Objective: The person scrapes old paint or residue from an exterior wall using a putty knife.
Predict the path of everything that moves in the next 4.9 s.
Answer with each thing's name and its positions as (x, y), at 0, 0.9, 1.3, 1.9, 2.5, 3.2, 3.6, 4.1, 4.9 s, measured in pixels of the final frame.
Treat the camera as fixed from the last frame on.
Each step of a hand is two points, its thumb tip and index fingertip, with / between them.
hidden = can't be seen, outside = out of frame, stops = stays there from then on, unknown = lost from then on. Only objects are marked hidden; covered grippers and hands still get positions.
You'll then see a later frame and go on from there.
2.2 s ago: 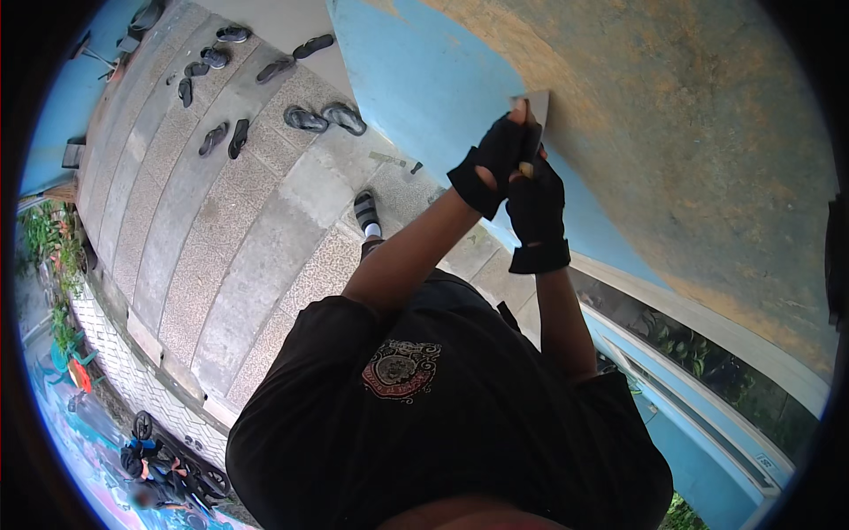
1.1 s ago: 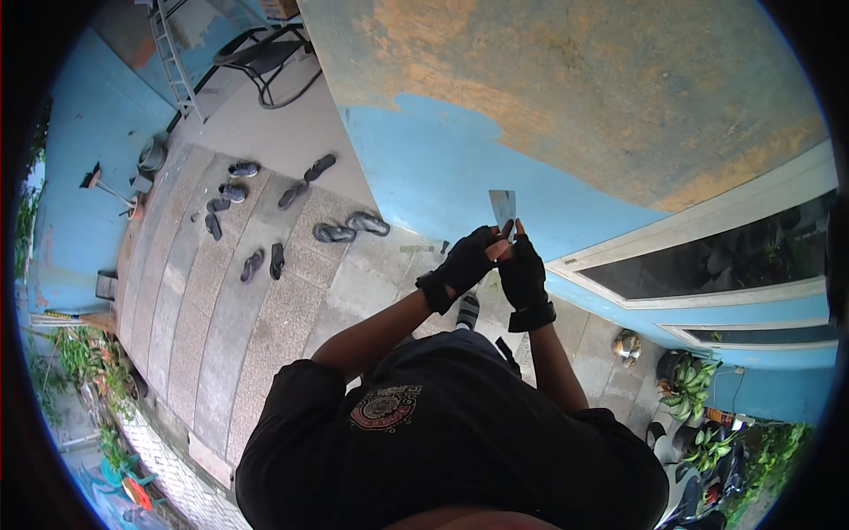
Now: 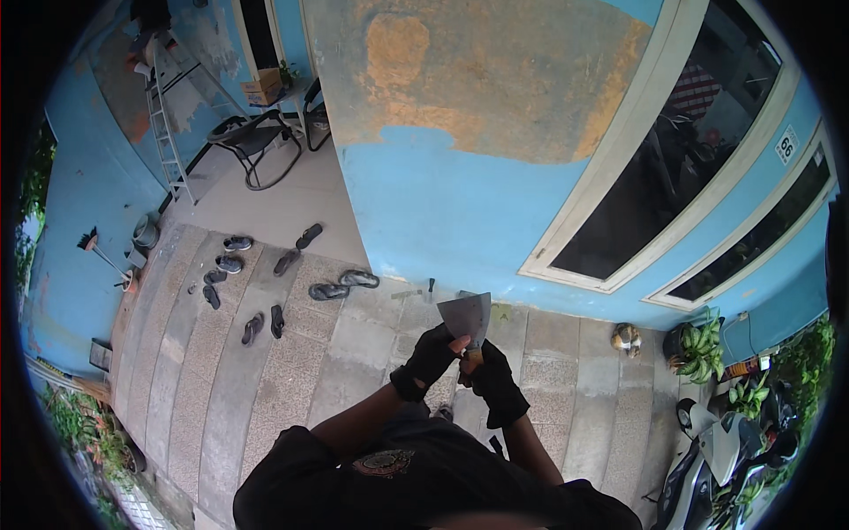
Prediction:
metal putty knife with wooden handle: (471, 334) (359, 426) (349, 424) (426, 416) (403, 372) (361, 319) (414, 302) (453, 281) (448, 185)
left hand: (464, 339)/(469, 334) (354, 430)/(361, 428) (337, 427)/(349, 426) (412, 419)/(419, 417) (390, 376)/(393, 378) (349, 309)/(362, 316) (399, 286)/(415, 290) (444, 268)/(450, 277) (435, 178)/(443, 194)
right hand: (462, 362)/(465, 353) (348, 446)/(353, 440) (342, 445)/(343, 441) (426, 434)/(418, 429) (398, 392)/(395, 393) (350, 333)/(352, 339) (402, 318)/(402, 314) (449, 298)/(444, 301) (451, 192)/(442, 197)

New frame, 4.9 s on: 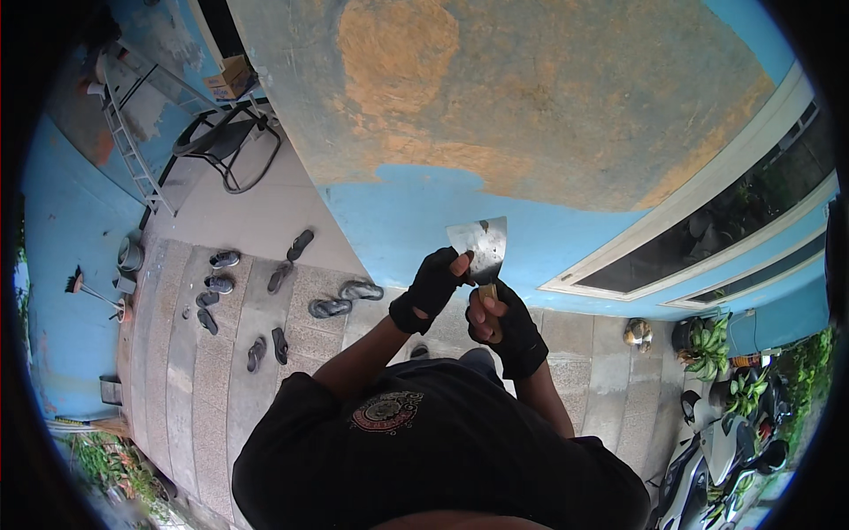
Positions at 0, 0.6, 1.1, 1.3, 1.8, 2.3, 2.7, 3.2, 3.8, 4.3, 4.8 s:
metal putty knife with wooden handle: (484, 268) (511, 219) (512, 208) (506, 208) (505, 210) (503, 206) (514, 206) (507, 207) (501, 210) (499, 210) (495, 207)
left hand: (466, 257)/(473, 265) (490, 204)/(510, 212) (487, 193)/(509, 203) (482, 193)/(503, 204) (484, 197)/(506, 210) (481, 198)/(503, 208) (491, 194)/(511, 203) (485, 194)/(507, 203) (478, 197)/(499, 212) stops
right hand: (493, 293)/(478, 289) (509, 249)/(509, 246) (519, 235)/(514, 230) (513, 232)/(508, 223) (516, 241)/(508, 226) (510, 230)/(503, 219) (521, 238)/(513, 225) (513, 237)/(506, 223) (509, 239)/(501, 222) stops

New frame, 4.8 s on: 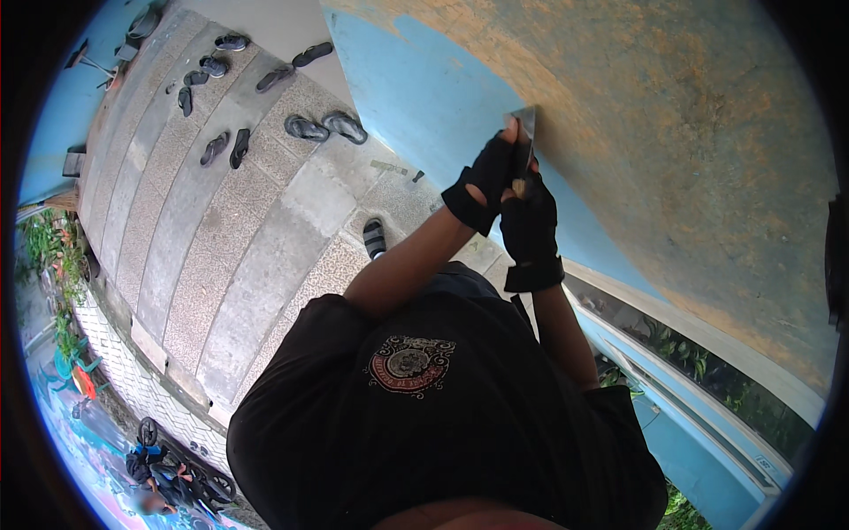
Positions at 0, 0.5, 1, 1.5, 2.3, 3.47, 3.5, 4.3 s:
metal putty knife with wooden handle: (523, 154) (540, 168) (513, 150) (519, 149) (484, 192) (562, 170) (563, 168) (551, 160)
left hand: (512, 125)/(524, 159) (524, 135)/(542, 157) (498, 119)/(519, 142) (463, 173)/(466, 175) (411, 242)/(420, 227) (545, 126)/(569, 163) (547, 125)/(566, 164) (532, 119)/(550, 167)
right hand: (507, 194)/(514, 167) (520, 201)/(522, 183) (507, 185)/(512, 170) (508, 179)/(511, 155) (484, 215)/(492, 218) (537, 207)/(535, 200) (537, 205)/(535, 199) (533, 197)/(533, 184)

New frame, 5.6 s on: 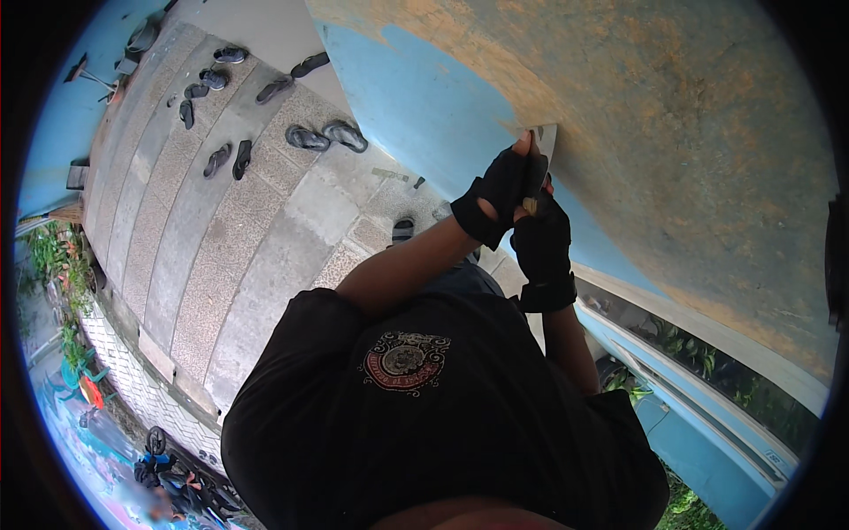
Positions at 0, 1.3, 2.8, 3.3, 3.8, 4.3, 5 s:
metal putty knife with wooden handle: (537, 172) (519, 156) (511, 156) (521, 171) (525, 165) (529, 167) (507, 145)
left hand: (519, 130)/(537, 172) (501, 119)/(522, 156) (496, 120)/(510, 159) (507, 133)/(525, 170) (503, 121)/(523, 160) (509, 124)/(531, 158) (496, 111)/(514, 149)
right hand: (513, 207)/(516, 197) (509, 196)/(508, 187) (496, 193)/(498, 181) (497, 204)/(501, 196) (508, 196)/(509, 190) (510, 203)/(512, 200) (500, 186)/(502, 177)

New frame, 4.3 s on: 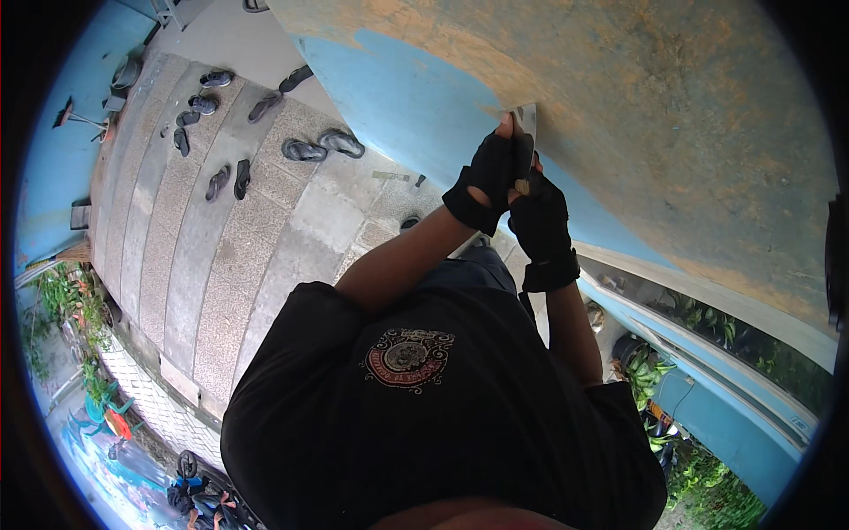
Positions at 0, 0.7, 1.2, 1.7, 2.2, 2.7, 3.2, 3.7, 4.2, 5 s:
metal putty knife with wooden handle: (524, 152) (499, 133) (518, 148) (518, 149) (508, 136) (497, 127) (497, 117) (512, 194) (499, 224) (369, 217)
left hand: (498, 112)/(525, 144) (484, 100)/(507, 136) (491, 109)/(518, 147) (491, 106)/(514, 143) (487, 102)/(509, 138) (476, 93)/(502, 125) (473, 87)/(498, 109) (471, 193)/(492, 189) (486, 235)/(491, 215) (355, 209)/(368, 197)
right hand: (509, 191)/(511, 188) (497, 175)/(498, 166) (505, 185)/(507, 179) (502, 184)/(505, 179) (497, 179)/(502, 173) (497, 174)/(501, 168) (487, 154)/(488, 150) (508, 231)/(501, 212) (499, 251)/(516, 209) (353, 525)/(317, 514)

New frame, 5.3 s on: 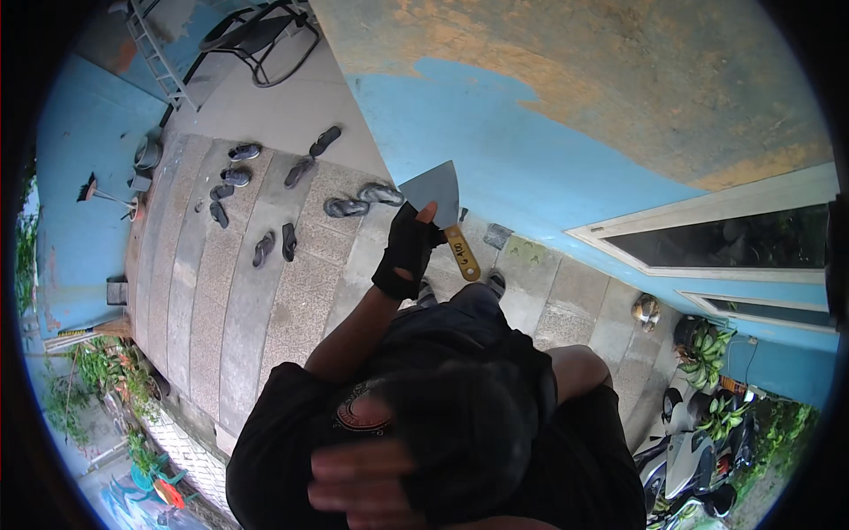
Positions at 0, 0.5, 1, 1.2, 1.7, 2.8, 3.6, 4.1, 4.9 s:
metal putty knife with wooden handle: (444, 215) (511, 178) (566, 152) (567, 143) (561, 141) (558, 134) (562, 133) (563, 131) (581, 133)
left hand: (432, 200)/(440, 193) (496, 165)/(503, 164) (549, 134)/(558, 135) (544, 120)/(561, 135) (535, 112)/(554, 129) (530, 108)/(555, 124) (535, 103)/(558, 122) (543, 106)/(557, 124) (511, 150)/(520, 159)
right hand: (473, 479)/(436, 443) (529, 214)/(529, 196) (569, 186)/(557, 173) (569, 177)/(563, 169) (564, 181)/(562, 160) (566, 173)/(561, 149) (568, 173)/(564, 152) (568, 170)/(564, 148) (589, 157)/(580, 156)

